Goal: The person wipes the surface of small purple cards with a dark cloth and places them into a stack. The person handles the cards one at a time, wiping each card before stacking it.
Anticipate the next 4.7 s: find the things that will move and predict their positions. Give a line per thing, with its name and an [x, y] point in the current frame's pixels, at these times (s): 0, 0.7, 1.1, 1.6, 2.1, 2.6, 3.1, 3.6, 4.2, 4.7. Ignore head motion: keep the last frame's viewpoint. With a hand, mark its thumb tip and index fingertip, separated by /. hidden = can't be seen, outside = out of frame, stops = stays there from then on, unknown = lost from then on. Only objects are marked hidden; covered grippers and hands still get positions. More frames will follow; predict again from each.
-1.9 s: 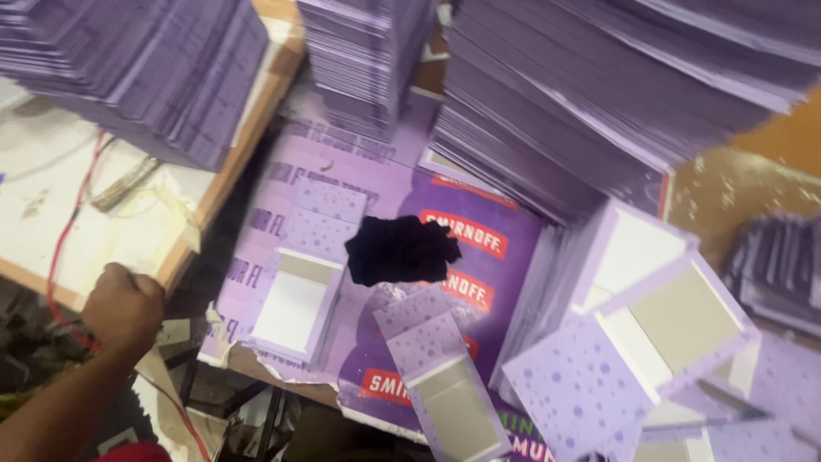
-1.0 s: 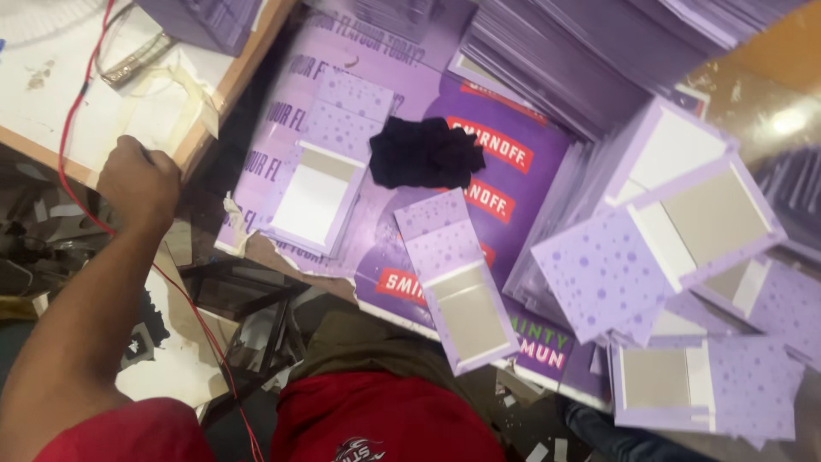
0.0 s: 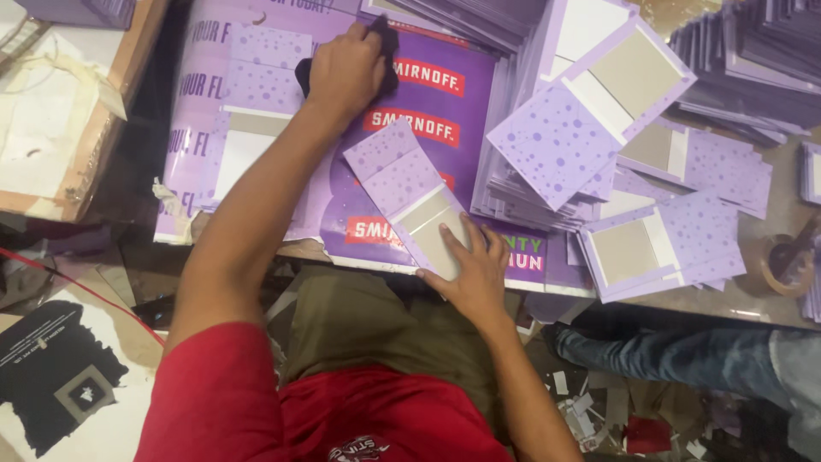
black cloth: [357, 64] [378, 88] [426, 147] [324, 62] [435, 200] [418, 132] [380, 74] [333, 81] stops
purple dotted card with grey panel: [413, 200] [420, 203] [434, 218] [430, 218] [411, 181] [414, 188] [408, 176] [406, 204] [262, 97] [264, 93]
left hand: [383, 69]/[374, 59] [402, 75]/[405, 58] [437, 143]/[424, 119] [297, 41]/[286, 30] [427, 198]/[428, 184] [426, 137]/[418, 127] [404, 87]/[388, 65] [263, 140]/[277, 127] [241, 73]/[210, 60] [274, 88]/[245, 63]
right hand: [421, 278]/[445, 231] [424, 273]/[448, 231] [434, 262]/[503, 229] [462, 275]/[471, 259] [436, 272]/[428, 246] [435, 265]/[429, 243] [439, 257]/[426, 240] [482, 288]/[485, 269] [549, 178]/[496, 181] [535, 194]/[514, 188]

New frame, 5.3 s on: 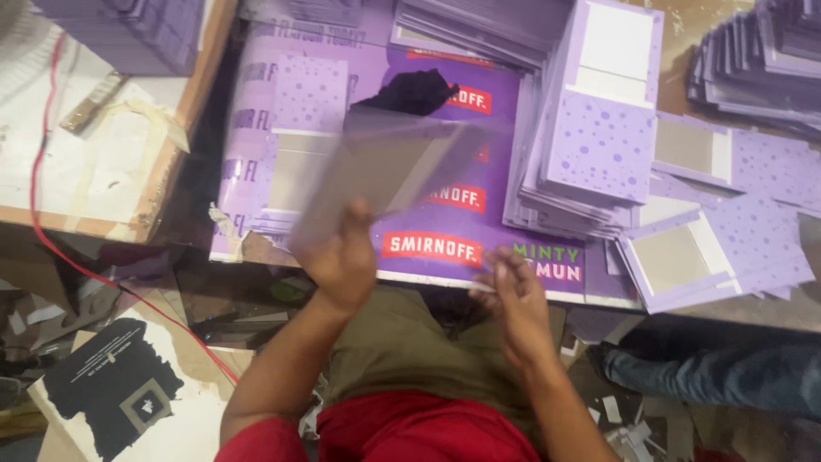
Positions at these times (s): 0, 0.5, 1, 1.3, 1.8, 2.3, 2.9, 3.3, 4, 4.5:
black cloth: [408, 98] [408, 98] [437, 143] [462, 195] [405, 57] [435, 73] [444, 151] [432, 79] stops
purple dotted card with grey panel: [382, 177] [452, 215] [461, 207] [465, 196] [449, 206] [450, 211] [446, 217] [447, 209] [449, 225] [446, 220]
left hand: [395, 215]/[392, 195] [384, 174]/[406, 141] [462, 150]/[453, 145] [477, 209]/[478, 190] [407, 41]/[396, 34] [421, 78]/[420, 55] [462, 152]/[454, 136] [450, 76]/[447, 59] [438, 203]/[428, 143] [428, 171]/[421, 151]
right hand: [503, 267]/[494, 249] [472, 278]/[466, 258] [477, 271]/[468, 260] [478, 267]/[469, 252] [471, 293]/[472, 255] [460, 287]/[459, 258] [459, 291]/[457, 263] [456, 294]/[459, 266] [441, 249]/[453, 215] [439, 245]/[448, 208]

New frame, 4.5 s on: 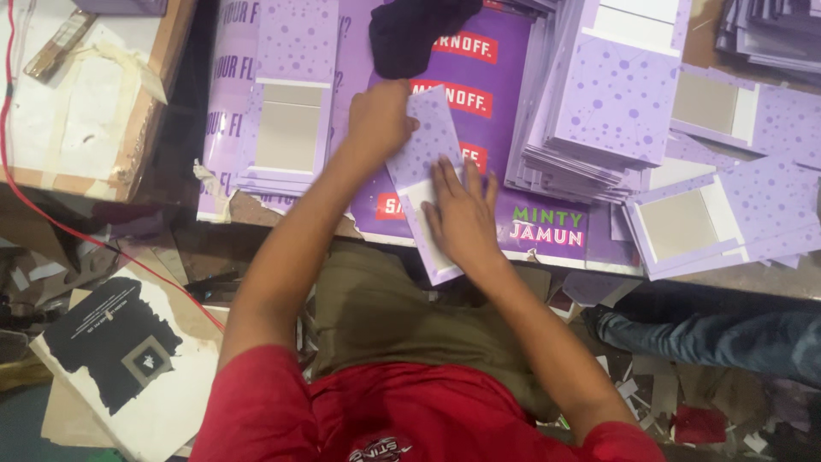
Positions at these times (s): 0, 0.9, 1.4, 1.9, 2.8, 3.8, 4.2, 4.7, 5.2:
purple dotted card with grey panel: [431, 184] [436, 196] [446, 201] [342, 148] [286, 88] stops
purple dotted card with white panel: [625, 54] [625, 54] [625, 54] [625, 54] [644, 46] [626, 50] [589, 8] [500, 124] [449, 190]
left hand: [414, 129]/[407, 108] [414, 140]/[418, 127] [406, 186]/[419, 172] [290, 95]/[296, 100] [619, 83]/[573, 62] [568, 64]/[555, 62] [543, 28]/[552, 25] [380, 49]/[389, 58] [388, 29]/[388, 5]
right hand: [424, 211]/[434, 171] [417, 195]/[423, 169] [423, 200]/[426, 182] [417, 234]/[417, 205] [434, 235]/[437, 207] [612, 130]/[662, 114] [626, 129]/[647, 114] [678, 245]/[598, 193] [470, 250]/[465, 232]

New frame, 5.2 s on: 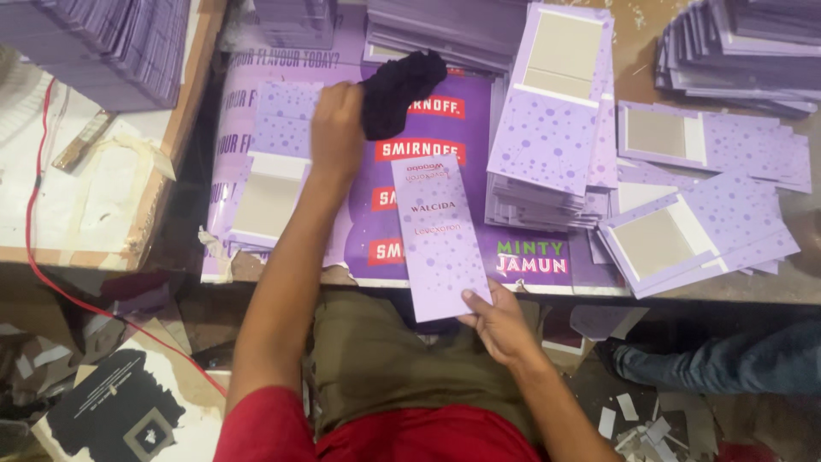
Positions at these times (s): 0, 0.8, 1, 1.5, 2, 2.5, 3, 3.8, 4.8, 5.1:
black cloth: [400, 92] [454, 273] [429, 210] [388, 88] [404, 194] [404, 134] [387, 105] stops
purple dotted card with white panel: [439, 237] [439, 217] [436, 223] [445, 191] [415, 214] [414, 210] [419, 220] [411, 230] [394, 234] [391, 241]
left hand: [371, 108]/[368, 90] [471, 282]/[468, 267] [451, 201]/[447, 190] [386, 49]/[375, 47] [430, 184]/[431, 163] [425, 113]/[413, 106] [435, 163]/[419, 117] [409, 206]/[419, 149] [383, 239]/[394, 159] [372, 243]/[399, 169]
right hand: [466, 292]/[461, 276] [470, 301]/[456, 302] [468, 300]/[453, 297] [470, 301]/[474, 273] [414, 305]/[404, 277] [416, 313]/[406, 283] [408, 325]/[410, 301] [417, 250]/[418, 224] stops

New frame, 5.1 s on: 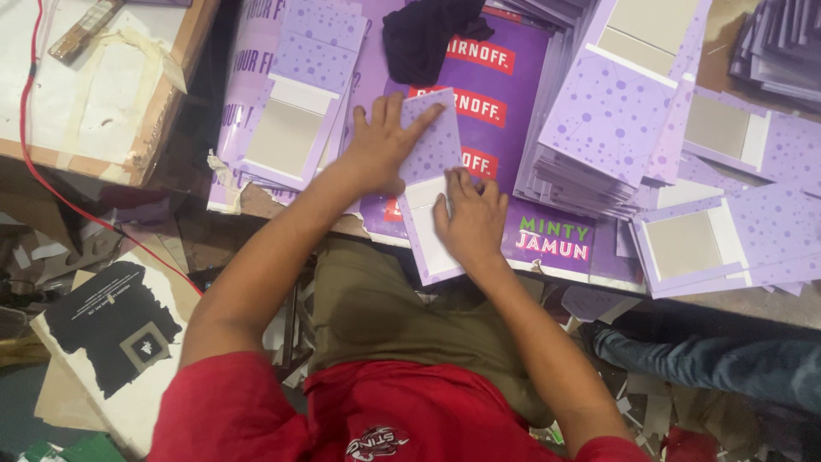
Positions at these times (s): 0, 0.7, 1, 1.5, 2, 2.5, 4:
purple dotted card with white panel: [434, 186] [442, 196] [444, 198] [437, 194] [438, 191] [444, 203] [444, 191]
left hand: [394, 186]/[440, 109] [420, 135]/[416, 111] [413, 144]/[412, 113] [421, 144]/[419, 107] [412, 142]/[421, 115] [425, 147]/[435, 103] [401, 143]/[423, 100]
right hand: [441, 199]/[450, 170] [413, 177]/[425, 142] [415, 178]/[425, 143] [418, 174]/[426, 141] [428, 161]/[424, 141] [429, 171]/[428, 142] [427, 165]/[434, 139]

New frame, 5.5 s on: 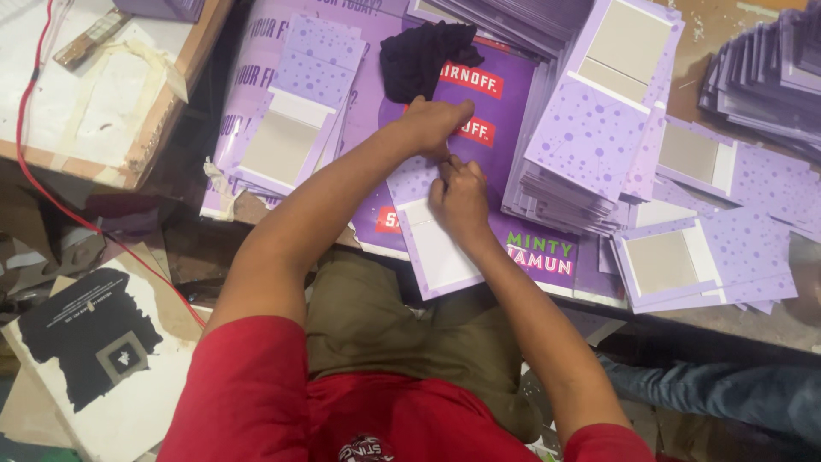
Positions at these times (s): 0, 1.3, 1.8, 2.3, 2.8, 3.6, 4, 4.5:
purple dotted card with white panel: [436, 212] [410, 227] [410, 235] [420, 243] [307, 132] [293, 110] [345, 198] [398, 237]
left hand: [447, 159]/[461, 120] [404, 171]/[405, 155] [408, 182]/[406, 170] [409, 181]/[407, 172] [296, 92]/[274, 76] [298, 99]/[251, 79] [366, 169]/[360, 137] [424, 221]/[428, 193]
right hand: [443, 182]/[441, 174] [431, 179]/[428, 169] [430, 188]/[439, 177] [445, 183]/[448, 173] [462, 160]/[444, 152] [451, 164]/[441, 154] [449, 208]/[453, 201] [447, 195]/[452, 190]

